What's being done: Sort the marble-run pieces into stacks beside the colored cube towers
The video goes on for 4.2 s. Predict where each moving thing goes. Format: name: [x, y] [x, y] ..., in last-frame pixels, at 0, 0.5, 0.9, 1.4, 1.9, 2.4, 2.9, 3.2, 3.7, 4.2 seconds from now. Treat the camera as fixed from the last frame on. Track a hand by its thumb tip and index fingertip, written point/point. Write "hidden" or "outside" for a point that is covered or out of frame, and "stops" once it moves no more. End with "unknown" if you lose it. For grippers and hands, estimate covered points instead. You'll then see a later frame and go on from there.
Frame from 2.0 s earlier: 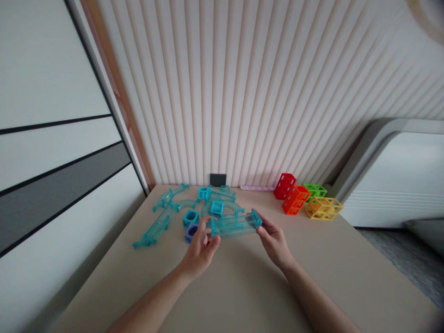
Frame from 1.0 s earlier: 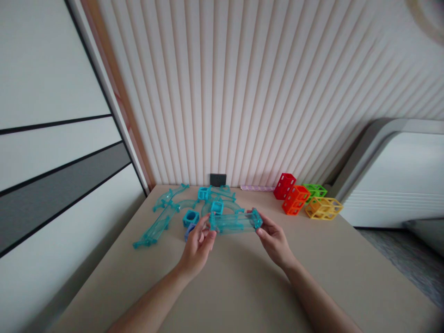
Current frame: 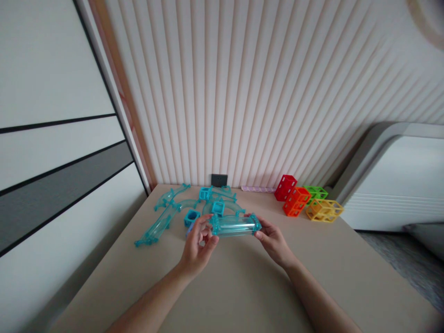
translucent teal straight track piece: [235, 225] [236, 224] [237, 225] [246, 234] [234, 260] [229, 261] stops
left hand: [217, 235]/[212, 218] [218, 235]/[213, 220] [219, 236]/[214, 220] [227, 244]/[223, 228] [210, 270]/[209, 253] [203, 272]/[206, 254] stops
right hand: [256, 233]/[248, 216] [258, 232]/[250, 215] [260, 232]/[251, 215] [269, 242]/[259, 224] [260, 275]/[248, 249] [250, 274]/[246, 249] stops

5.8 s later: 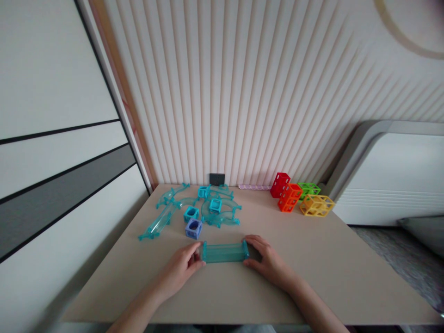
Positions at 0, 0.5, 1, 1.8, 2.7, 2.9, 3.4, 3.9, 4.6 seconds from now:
translucent teal straight track piece: [158, 223] [158, 223] [158, 223] [158, 223] [160, 223] [161, 220] [162, 219] [164, 220] [167, 217]
left hand: [203, 262]/[206, 248] [203, 261]/[205, 248] [203, 261]/[206, 248] [202, 262]/[204, 245] [160, 228]/[156, 217] [159, 228]/[156, 224] [163, 226]/[157, 224] [165, 226]/[158, 226] [167, 228]/[160, 225]

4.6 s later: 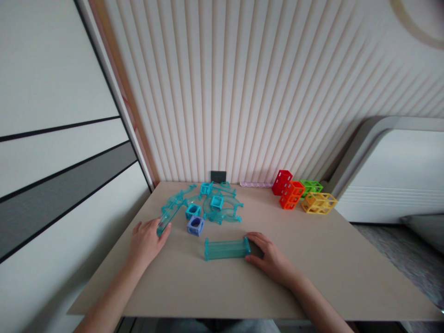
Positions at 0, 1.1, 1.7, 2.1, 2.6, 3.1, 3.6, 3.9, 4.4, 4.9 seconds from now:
translucent teal straight track piece: [169, 215] [184, 212] [197, 211] [227, 227] [229, 238] [228, 243] stops
left hand: [169, 225]/[162, 222] [179, 224]/[175, 217] [190, 217]/[190, 210] [206, 226]/[217, 220] [209, 250]/[209, 224] [208, 251]/[213, 233] [208, 253]/[213, 234] [207, 255]/[213, 236] [206, 256]/[213, 237] [207, 260]/[211, 232]
right hand: [247, 257]/[243, 239] [245, 260]/[242, 236] [253, 246]/[247, 230] [254, 227]/[238, 217] [254, 245]/[244, 227] [251, 252]/[242, 232] [251, 252]/[242, 233] [251, 252]/[241, 234] [250, 253]/[241, 235] [246, 257]/[242, 231]

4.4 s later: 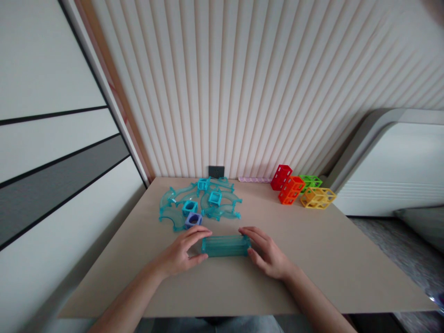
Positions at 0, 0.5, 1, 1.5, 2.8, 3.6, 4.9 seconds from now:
left hand: [204, 254]/[211, 235] [205, 257]/[209, 229] stops
right hand: [249, 250]/[240, 232] [245, 254]/[240, 228] [244, 259]/[240, 224] [244, 255]/[242, 221] [246, 252]/[244, 218] [245, 254]/[244, 218] [227, 186]/[225, 183]

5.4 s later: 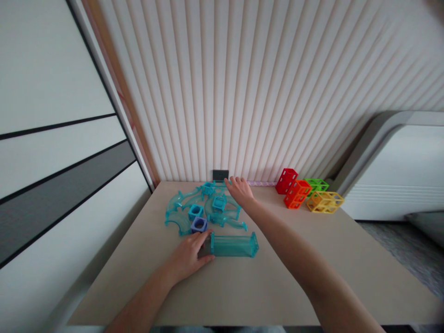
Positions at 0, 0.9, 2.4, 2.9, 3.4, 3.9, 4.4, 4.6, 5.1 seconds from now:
translucent teal straight track piece: [222, 186] [231, 183] [241, 227] [243, 237] stops
left hand: [212, 256]/[213, 233] [212, 255]/[213, 231] [221, 243]/[223, 225] [221, 246]/[226, 231] [221, 248]/[225, 234] [223, 251]/[224, 230] [223, 250]/[221, 227] stops
right hand: [231, 186]/[225, 180] [236, 187]/[236, 184] [268, 235]/[256, 216] [264, 252]/[261, 225] [263, 252]/[258, 227] [259, 254]/[254, 226] [257, 255]/[252, 228] [256, 256]/[252, 228] [262, 254]/[256, 225]

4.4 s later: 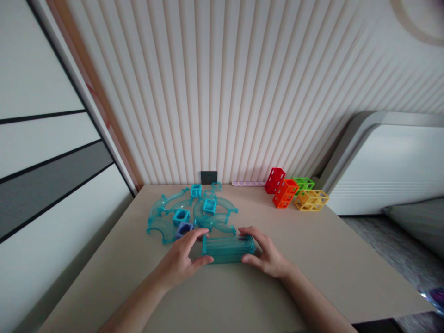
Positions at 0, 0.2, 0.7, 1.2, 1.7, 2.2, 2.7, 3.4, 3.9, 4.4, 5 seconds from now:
translucent teal straight track piece: [228, 255] [228, 255] [228, 255] [228, 255] [228, 255] [228, 255] [228, 255] [228, 255] [228, 255] [228, 254] [237, 240]
translucent teal straight track piece: [228, 250] [228, 250] [228, 250] [228, 250] [228, 250] [228, 250] [228, 250] [228, 250] [228, 250] [228, 248] [238, 234]
translucent teal straight track piece: [228, 244] [228, 244] [228, 244] [228, 243] [228, 244] [228, 244] [228, 243] [227, 243] [227, 243] [227, 241] [236, 228]
left hand: [209, 258]/[207, 232] [209, 258]/[207, 232] [209, 258]/[206, 228] [206, 257]/[206, 227] [205, 257]/[206, 227] [205, 257]/[206, 226] [204, 257]/[205, 229] [198, 268]/[200, 232] [200, 261]/[199, 230] [203, 259]/[202, 232] [212, 246]/[212, 226]
right hand: [244, 260]/[239, 232] [243, 261]/[239, 231] [249, 258]/[244, 228] [247, 257]/[243, 230] [249, 257]/[243, 229] [248, 258]/[243, 228] [243, 264]/[240, 225] [250, 265]/[248, 222] [250, 264]/[247, 222] [251, 259]/[248, 223] [259, 245]/[257, 217]

